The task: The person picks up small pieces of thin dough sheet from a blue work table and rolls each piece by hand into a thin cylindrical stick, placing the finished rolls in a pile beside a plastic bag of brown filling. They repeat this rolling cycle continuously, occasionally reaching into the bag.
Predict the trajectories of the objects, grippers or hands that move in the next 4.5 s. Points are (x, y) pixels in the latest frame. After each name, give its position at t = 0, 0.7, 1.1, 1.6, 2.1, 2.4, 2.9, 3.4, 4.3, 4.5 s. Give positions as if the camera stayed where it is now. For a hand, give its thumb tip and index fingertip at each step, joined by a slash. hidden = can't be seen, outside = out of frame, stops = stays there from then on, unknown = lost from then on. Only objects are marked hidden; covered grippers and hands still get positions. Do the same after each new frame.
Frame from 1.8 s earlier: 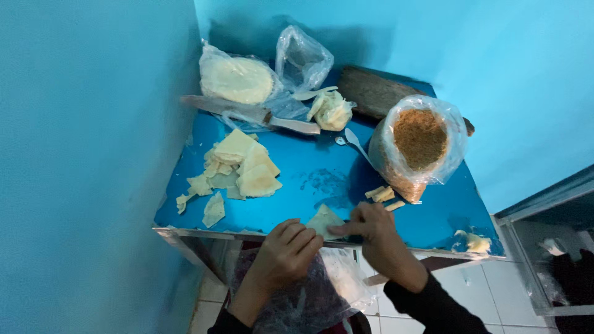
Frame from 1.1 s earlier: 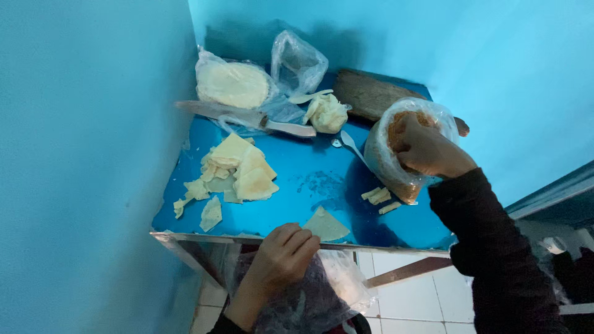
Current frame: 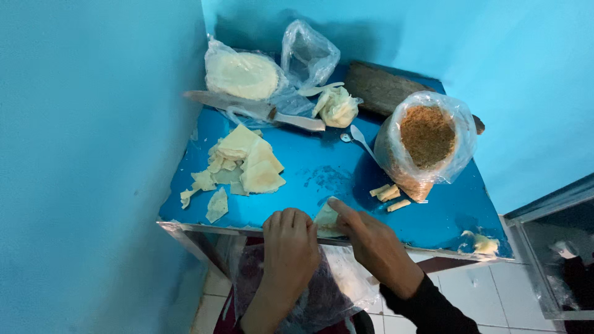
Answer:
thin dough wrapper piece: (328, 221) (334, 221) (332, 220) (331, 216) (331, 219) (329, 218) (331, 218) (332, 223) (394, 201) (396, 200)
left hand: (315, 227)/(308, 223) (317, 240)/(325, 226) (322, 239)/(325, 233) (316, 227)/(322, 222) (319, 228)/(325, 219) (319, 226)/(321, 223) (318, 224)/(322, 219) (316, 232)/(322, 221) (262, 181)/(261, 169) (265, 174)/(259, 171)
right hand: (344, 229)/(336, 201) (363, 230)/(346, 194) (357, 232)/(345, 194) (337, 236)/(332, 190) (342, 225)/(330, 182) (343, 227)/(338, 191) (342, 228)/(336, 192) (342, 228)/(340, 187) (399, 206)/(396, 176) (402, 206)/(398, 179)

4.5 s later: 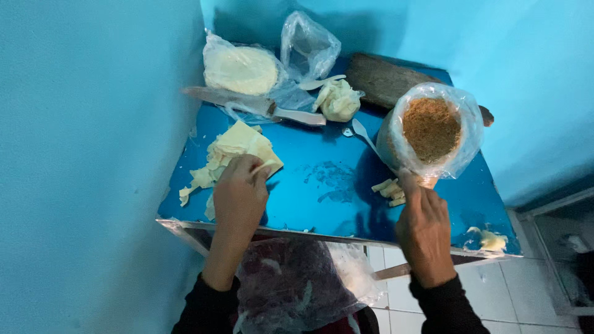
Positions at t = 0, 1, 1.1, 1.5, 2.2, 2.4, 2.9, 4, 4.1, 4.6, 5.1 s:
thin dough wrapper piece: (259, 166) (330, 211) (332, 210) (331, 210) (332, 208) (331, 207) (333, 208) (339, 201) (346, 190) (361, 181) (352, 188)
torn dough scrap: hidden hidden hidden hidden hidden hidden hidden (347, 220) (346, 220) (345, 217) (246, 180)
left hand: (266, 169)/(260, 166) (323, 232)/(322, 224) (321, 235)/(325, 226) (320, 243)/(329, 225) (323, 242)/(332, 222) (324, 243)/(331, 223) (326, 245)/(331, 227) (332, 251)/(335, 225) (333, 251)/(335, 225) (332, 233)/(332, 206) (231, 196)/(235, 179)
right hand: (407, 200)/(403, 172) (342, 228)/(341, 201) (340, 221)/(340, 195) (342, 214)/(349, 192) (343, 212)/(349, 191) (340, 218)/(347, 193) (343, 210)/(349, 190) (352, 189)/(354, 168) (359, 173)/(363, 153) (376, 167)/(378, 144) (359, 205)/(356, 191)

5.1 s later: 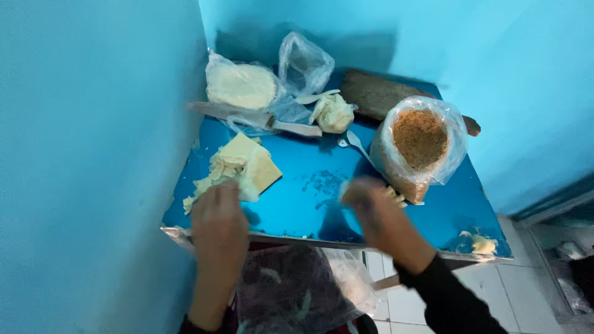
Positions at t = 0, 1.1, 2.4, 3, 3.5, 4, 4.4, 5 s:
thin dough wrapper piece: (346, 193) (337, 225) (326, 222) (326, 222) (324, 220) (321, 220) (318, 225) (318, 225)
torn dough scrap: (245, 188) (229, 196) stops
left hand: (232, 203)/(235, 186) (321, 248)/(330, 231) (309, 245)/(317, 229) (306, 243)/(315, 228) (309, 241)/(316, 229) (311, 243)/(316, 229) (306, 248)/(314, 231) (309, 249)/(314, 232)
right hand: (353, 209)/(350, 196) (427, 260)/(406, 223) (402, 244)/(371, 221) (349, 215)/(331, 200) (343, 218)/(325, 211) (345, 219)/(330, 202) (418, 139)/(411, 118) (395, 160)/(395, 121)

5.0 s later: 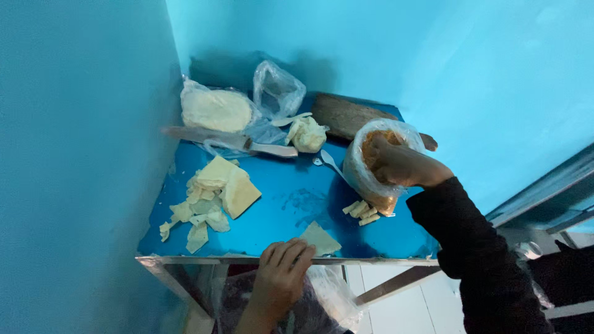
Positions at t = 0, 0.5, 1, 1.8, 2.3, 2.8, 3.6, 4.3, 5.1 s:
thin dough wrapper piece: (320, 239) (320, 239) (320, 239) (315, 238) (315, 237) (318, 236) (315, 235) (319, 233) (307, 220)
left hand: (306, 266)/(310, 248) (304, 258)/(299, 246) (299, 247)/(291, 240) (303, 245)/(296, 242) (310, 261)/(310, 244) (302, 247)/(309, 239) (311, 232)/(308, 235) (305, 241)/(306, 237) (301, 222)/(284, 194)
right hand: (378, 176)/(374, 141) (375, 167)/(384, 142) (312, 229)/(316, 206) (343, 241)/(331, 219) (334, 248)/(325, 215) (322, 262)/(318, 222) (324, 238)/(320, 207) (326, 239)/(321, 208) (317, 224)/(310, 194)

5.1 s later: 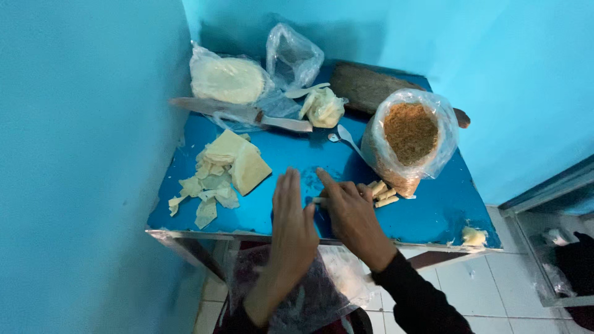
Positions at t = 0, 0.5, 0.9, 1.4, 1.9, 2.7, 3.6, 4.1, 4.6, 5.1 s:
thin dough wrapper piece: (318, 200) (330, 237) (329, 254) (322, 265) hidden hidden hidden hidden hidden hidden
bunch of rolled dough sticks: (381, 192) (368, 192) (377, 195) (322, 258) (368, 303) (376, 286) hidden hidden hidden hidden
stack of triangular dough sheets: (250, 170) (250, 170) (250, 170) (250, 170) (250, 170) (250, 170) (250, 170) (249, 167) (302, 190) (305, 264)
left hand: (312, 201)/(294, 170) (310, 226)/(311, 209) (303, 227)/(308, 211) (302, 271)/(306, 234) (290, 314)/(284, 290) (271, 306)/(278, 282) (333, 328)/(336, 304) (333, 330)/(336, 300) (310, 288)/(305, 258) (302, 268)/(292, 247)
right hand: (330, 203)/(323, 171) (388, 210)/(355, 172) (386, 206)/(367, 172) (345, 253)/(327, 229) (385, 290)/(368, 290) (368, 270)/(371, 263) (275, 191)/(278, 162) (256, 171)/(269, 133) (313, 179)/(312, 152) (312, 279)/(332, 235)

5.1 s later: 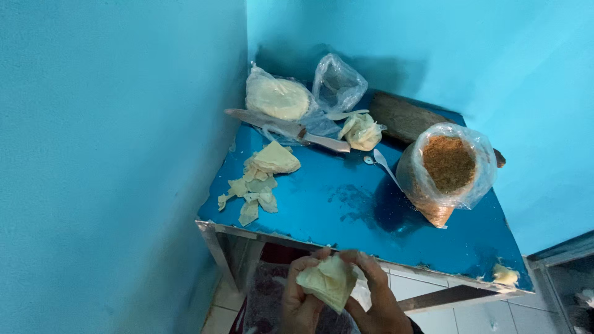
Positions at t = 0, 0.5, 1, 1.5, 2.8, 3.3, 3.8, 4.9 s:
stack of triangular dough sheets: (329, 281) (315, 296) (331, 311) (334, 312) (330, 301) (338, 221) (354, 223) (332, 276)
left hand: (326, 285)/(317, 263) (293, 280)/(309, 261) (314, 298)/(334, 275) (304, 292)/(324, 274) (312, 302)/(330, 289) (302, 287)/(316, 273) (299, 259)/(319, 249) (325, 282)/(325, 265)
right hand: (334, 298)/(361, 255) (330, 316)/(328, 278) (338, 298)/(336, 251) (351, 324)/(345, 287) (348, 305)/(348, 264) (361, 215)/(368, 199) (368, 222)/(381, 195) (353, 289)/(363, 248)

